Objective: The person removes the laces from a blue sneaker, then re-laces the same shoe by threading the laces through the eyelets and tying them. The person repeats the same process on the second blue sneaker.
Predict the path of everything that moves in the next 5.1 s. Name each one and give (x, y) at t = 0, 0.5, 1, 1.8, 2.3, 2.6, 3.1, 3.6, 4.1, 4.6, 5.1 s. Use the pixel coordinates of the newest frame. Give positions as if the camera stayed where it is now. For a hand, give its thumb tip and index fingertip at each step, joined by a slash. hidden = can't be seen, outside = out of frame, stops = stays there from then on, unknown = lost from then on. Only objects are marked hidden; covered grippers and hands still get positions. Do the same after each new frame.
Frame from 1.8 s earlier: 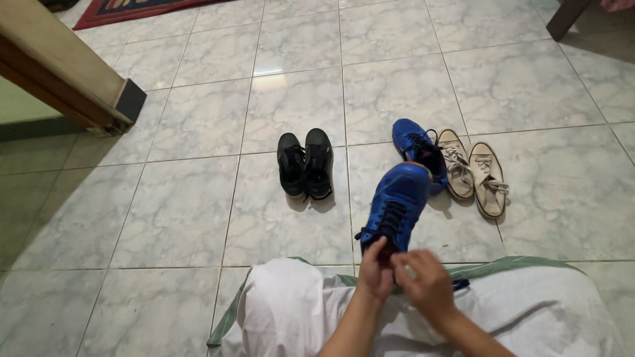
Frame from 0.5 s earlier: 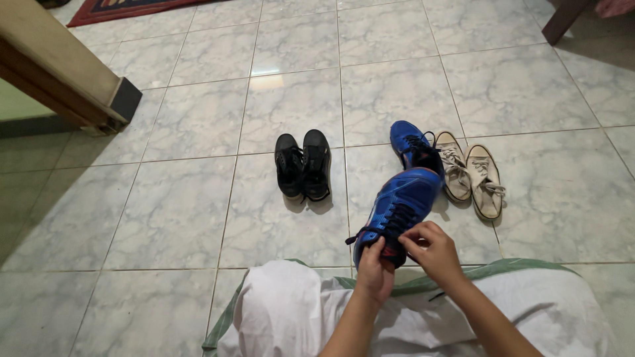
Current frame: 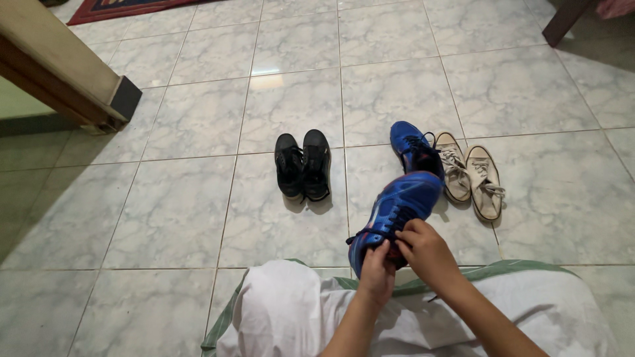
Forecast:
blue sneaker: (397, 215) (395, 216) (392, 214) (391, 217) (373, 226) (387, 214) (386, 215) (383, 208) (379, 211) (369, 211) (377, 211)
dark navy shoelace: (394, 232) (402, 239) (411, 242) (447, 241) (518, 185) (436, 216) (383, 225) (400, 232) (441, 215) (457, 268) (423, 257)
left hand: (384, 243)/(386, 232) (390, 242)/(397, 242) (381, 238)/(386, 230) (377, 237)/(381, 233) (378, 239)/(379, 236) (374, 237)/(372, 223) (379, 239)/(376, 231) (370, 233)/(366, 222) (367, 233)/(363, 222) (367, 235)/(360, 222) (373, 239)/(368, 223)
right hand: (400, 242)/(398, 234) (406, 236)/(407, 240) (422, 215)/(419, 210) (479, 209)/(474, 201) (515, 163)/(507, 161) (425, 192)/(425, 175) (385, 240)/(390, 238) (414, 235)/(407, 229) (504, 206)/(485, 210) (558, 302)/(525, 313) (468, 265)/(467, 254)

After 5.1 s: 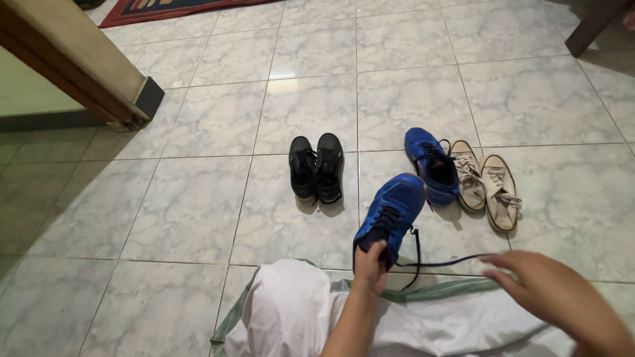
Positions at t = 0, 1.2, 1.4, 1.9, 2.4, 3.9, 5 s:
blue sneaker: (391, 215) (398, 225) (396, 222) (399, 218) (390, 219) (382, 223) (380, 222)
dark navy shoelace: (437, 264) (408, 252) (417, 244) (424, 248) (425, 243) (399, 237) (415, 259)
left hand: (386, 243)/(381, 226) (378, 237)/(376, 228) (372, 236)/(379, 226) (384, 242)/(380, 219) (381, 242)/(372, 228) (376, 237)/(383, 235) (368, 233)/(372, 230)
right hand: (483, 274)/(482, 263) (427, 246)/(422, 253) (445, 241)/(429, 241) (458, 254)/(439, 237) (473, 246)/(454, 238) (391, 235)/(397, 234) (409, 245)/(411, 247)

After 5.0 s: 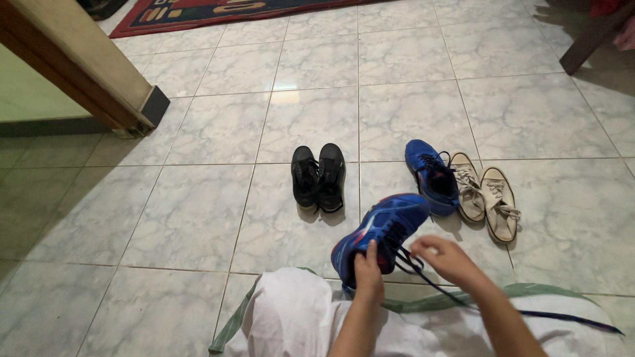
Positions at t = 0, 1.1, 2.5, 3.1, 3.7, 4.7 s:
dark navy shoelace: (417, 268) (408, 255) (400, 252) (406, 265) (393, 250) (398, 264)
right hand: (411, 254)/(413, 256) (405, 238)/(405, 229) (400, 257)/(407, 255) (378, 301)/(383, 297) (391, 245)/(396, 245) (393, 244)/(394, 240)

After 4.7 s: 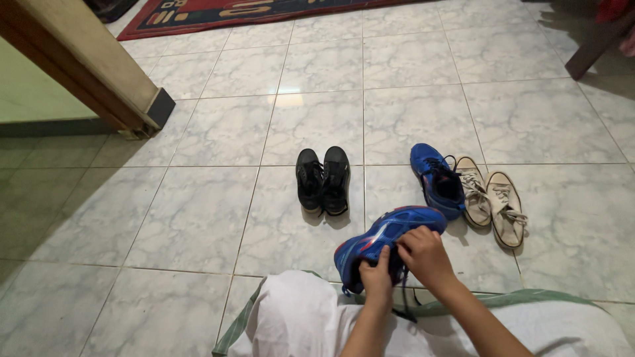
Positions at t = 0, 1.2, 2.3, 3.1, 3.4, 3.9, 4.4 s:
blue sneaker: (383, 238) (382, 242) (382, 244) (392, 236) (397, 235) (398, 235) (393, 240)
dark navy shoelace: (404, 268) (434, 251) (421, 269) (420, 269) (414, 259) (410, 259) (416, 267)
left hand: (385, 247)/(384, 246) (379, 246)/(379, 247) (386, 247)/(381, 247) (388, 252)/(379, 238) (397, 259)/(385, 239) (393, 254)/(394, 248) (391, 251)/(388, 242)
right hand: (398, 247)/(400, 243) (482, 222)/(485, 224) (430, 233)/(444, 218) (441, 232)/(446, 226) (408, 254)/(412, 246) (408, 247)/(410, 242) (416, 244)/(417, 251)

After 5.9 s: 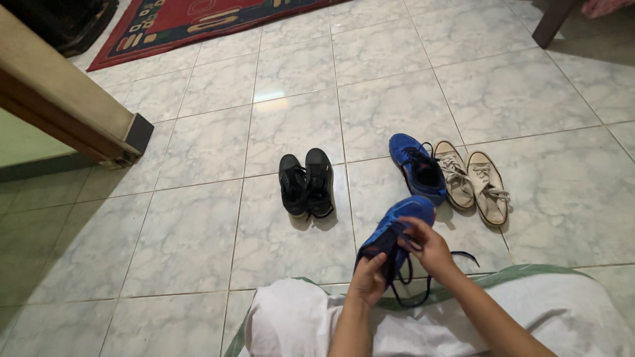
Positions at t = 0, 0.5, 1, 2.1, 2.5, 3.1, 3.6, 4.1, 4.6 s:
blue sneaker: (393, 236) (379, 241) (385, 236) (383, 233) (387, 232) (386, 232) (398, 231) (388, 236) (380, 245)
dark navy shoelace: (406, 266) (420, 298) (393, 257) (404, 260) (389, 249) (386, 270) (373, 318) (381, 239) (395, 247)
left hand: (385, 256)/(387, 241) (383, 254)/(370, 245) (388, 258)/(377, 242) (385, 251)/(370, 237) (385, 249)/(369, 237) (383, 250)/(373, 238) (356, 247)/(393, 240) (385, 256)/(384, 242) (376, 246)/(380, 243)
right hand: (403, 243)/(402, 229) (400, 227)/(396, 229) (398, 242)/(401, 240) (419, 235)/(420, 235) (388, 250)/(396, 247) (392, 260)/(393, 258) (400, 238)/(400, 230) (394, 244)/(393, 236) (400, 250)/(403, 248)

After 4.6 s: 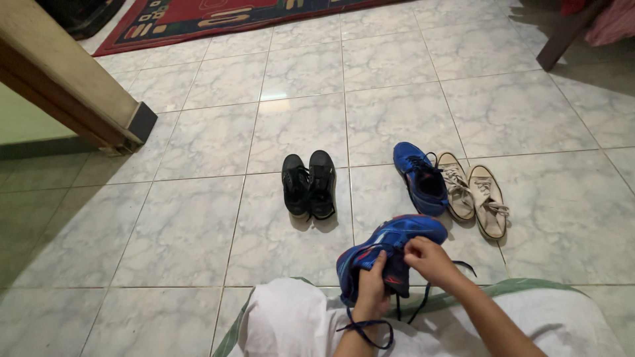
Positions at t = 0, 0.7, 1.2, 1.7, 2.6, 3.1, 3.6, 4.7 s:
blue sneaker: (386, 250) (385, 245) (374, 242) (380, 245) (368, 250) (375, 248) (379, 250) (389, 254)
dark navy shoelace: (401, 254) (400, 258) (398, 288) (406, 297) (405, 274) (407, 238) (432, 261) (416, 233)
left hand: (382, 251)/(386, 249) (371, 246)/(378, 244) (367, 242)/(367, 241) (381, 250)/(382, 245) (371, 248)/(372, 247) (370, 247)/(371, 247) (375, 247)/(376, 246) (383, 255)/(379, 266)
right hand: (406, 257)/(409, 255) (406, 266)/(411, 270) (396, 273)/(398, 271) (397, 250)/(401, 249) (397, 239)/(399, 236) (420, 218)/(421, 218) (433, 218)/(442, 207) (401, 244)/(402, 245)

